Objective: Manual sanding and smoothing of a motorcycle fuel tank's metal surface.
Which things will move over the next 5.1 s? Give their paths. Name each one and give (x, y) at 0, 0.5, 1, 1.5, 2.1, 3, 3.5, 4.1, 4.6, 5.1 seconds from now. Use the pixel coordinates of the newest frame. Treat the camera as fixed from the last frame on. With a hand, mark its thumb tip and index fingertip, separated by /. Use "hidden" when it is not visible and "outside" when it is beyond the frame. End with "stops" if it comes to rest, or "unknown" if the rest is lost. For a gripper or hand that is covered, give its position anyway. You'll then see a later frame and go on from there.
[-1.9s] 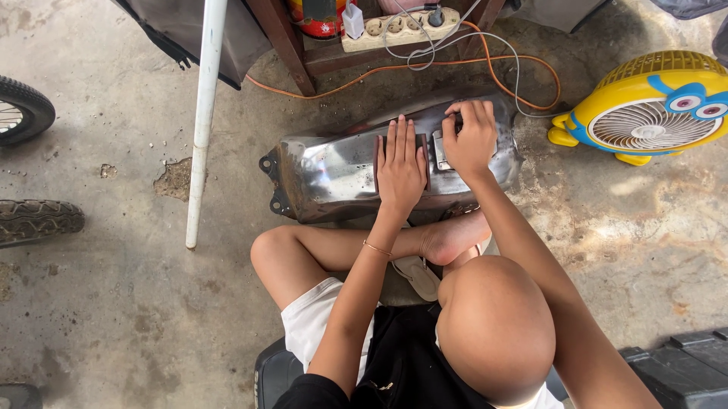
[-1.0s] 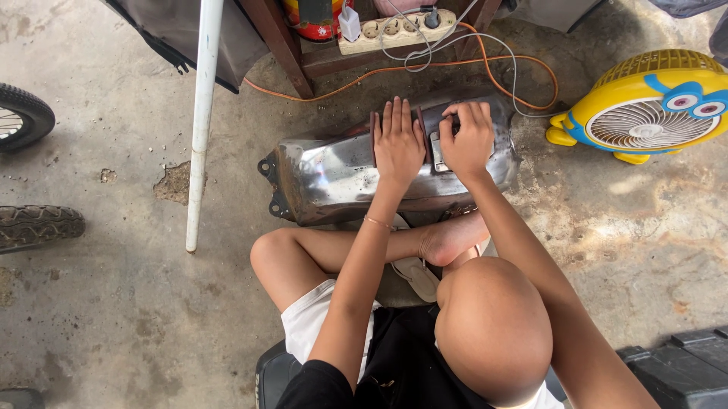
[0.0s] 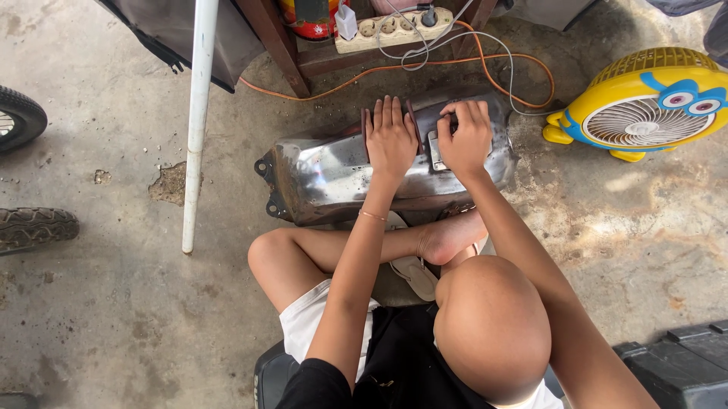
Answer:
dark red sandpaper sheet: (392, 132) (395, 152) (394, 133) (399, 161) (399, 137) (401, 128) (399, 158) (395, 133) (396, 149) (395, 133)
left hand: (408, 113)/(395, 98) (414, 134)/(403, 111) (412, 115)/(401, 98) (418, 144)/(409, 117) (418, 119)/(407, 99) (418, 109)/(407, 95) (419, 142)/(410, 116) (412, 116)/(401, 99) (415, 133)/(404, 108) (412, 115)/(402, 98)

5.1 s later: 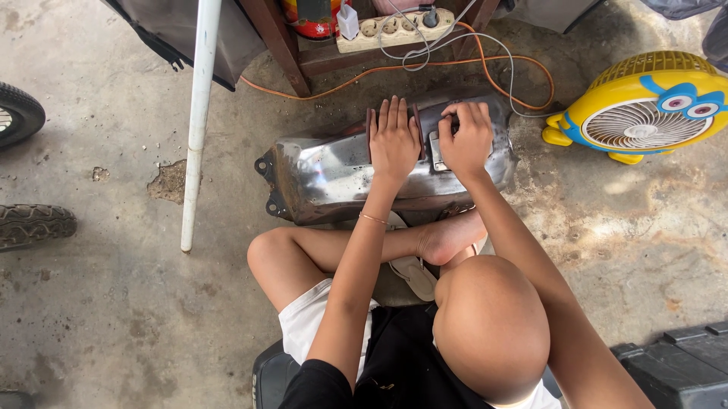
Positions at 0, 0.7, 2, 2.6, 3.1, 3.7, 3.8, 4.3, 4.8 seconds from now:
dark red sandpaper sheet: (395, 134) (398, 142) (398, 130) (399, 165) (400, 133) (402, 148) (401, 139) (401, 148) (399, 141)
left hand: (412, 117)/(402, 99) (416, 124)/(404, 105) (417, 114)/(405, 102) (421, 149)/(411, 122) (420, 116)/(409, 101) (422, 131)/(411, 108) (421, 121)/(412, 102) (420, 131)/(411, 108) (419, 124)/(409, 104)

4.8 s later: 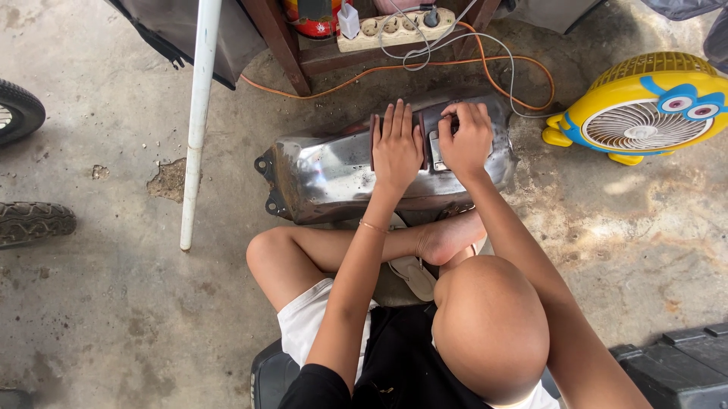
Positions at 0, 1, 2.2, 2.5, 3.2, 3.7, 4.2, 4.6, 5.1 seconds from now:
dark red sandpaper sheet: (398, 141) (399, 146) (399, 135) (398, 134) (399, 142) (399, 136) (401, 165) (395, 138) (392, 131)
left hand: (418, 124)/(408, 104) (418, 129)/(409, 107) (417, 117)/(408, 101) (418, 116)/(406, 100) (418, 124)/(406, 103) (417, 119)/(406, 100) (421, 150)/(412, 123) (413, 119)/(403, 102) (409, 115)/(398, 97)

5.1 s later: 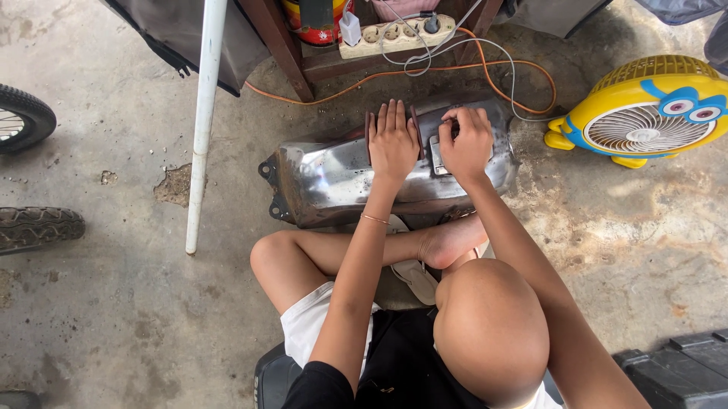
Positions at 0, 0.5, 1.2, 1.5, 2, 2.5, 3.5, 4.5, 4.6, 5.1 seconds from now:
dark red sandpaper sheet: (394, 135) (399, 171) (388, 136) (394, 161) (391, 162) (384, 138) (392, 143) (396, 163) (396, 151) (399, 145)
left hand: (410, 119)/(399, 101) (418, 155)/(408, 128) (405, 120)/(393, 102) (411, 145)/(401, 120) (409, 145)/(397, 121) (399, 121)/(387, 105) (409, 127)/(398, 110) (415, 146)/(405, 121) (416, 133)/(405, 112) (417, 129)/(406, 108)

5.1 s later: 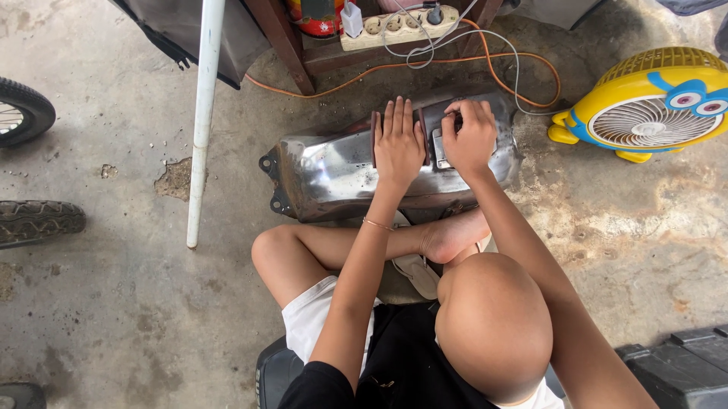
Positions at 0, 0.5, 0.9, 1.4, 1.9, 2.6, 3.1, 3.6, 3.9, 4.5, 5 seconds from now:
dark red sandpaper sheet: (400, 137) (406, 164) (404, 130) (405, 166) (402, 140) (404, 164) (402, 138) (400, 139) (402, 170) (392, 126) (393, 156)
left hand: (418, 122)/(408, 100) (426, 149)/(417, 121) (424, 112)/(413, 98) (425, 151)/(417, 124) (425, 123)/(417, 101) (426, 150)/(421, 122) (421, 121)/(411, 102) (418, 122)/(406, 101) (423, 156)/(415, 129) (407, 106)/(396, 98) (409, 139)/(398, 113)

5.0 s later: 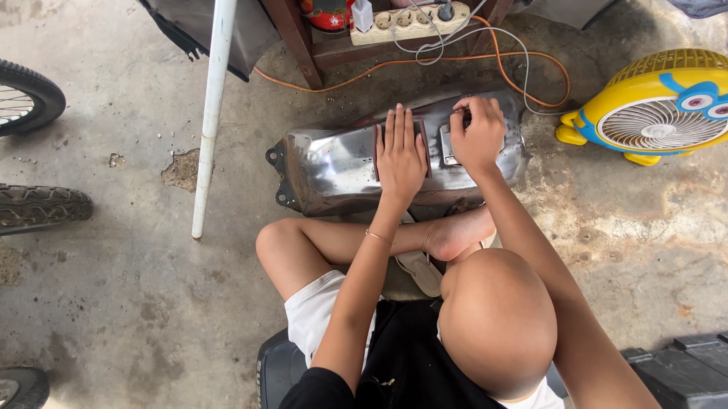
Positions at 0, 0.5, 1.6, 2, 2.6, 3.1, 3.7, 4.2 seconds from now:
dark red sandpaper sheet: (402, 151) (401, 154) (400, 166) (382, 127) (380, 152) (384, 152) (385, 136) (386, 168)
left hand: (418, 134)/(408, 109) (420, 137)/(409, 111) (419, 151)/(410, 123) (398, 111)/(387, 101) (396, 135)/(384, 109) (401, 134)/(389, 111) (401, 119)/(390, 99) (404, 153)/(391, 126)

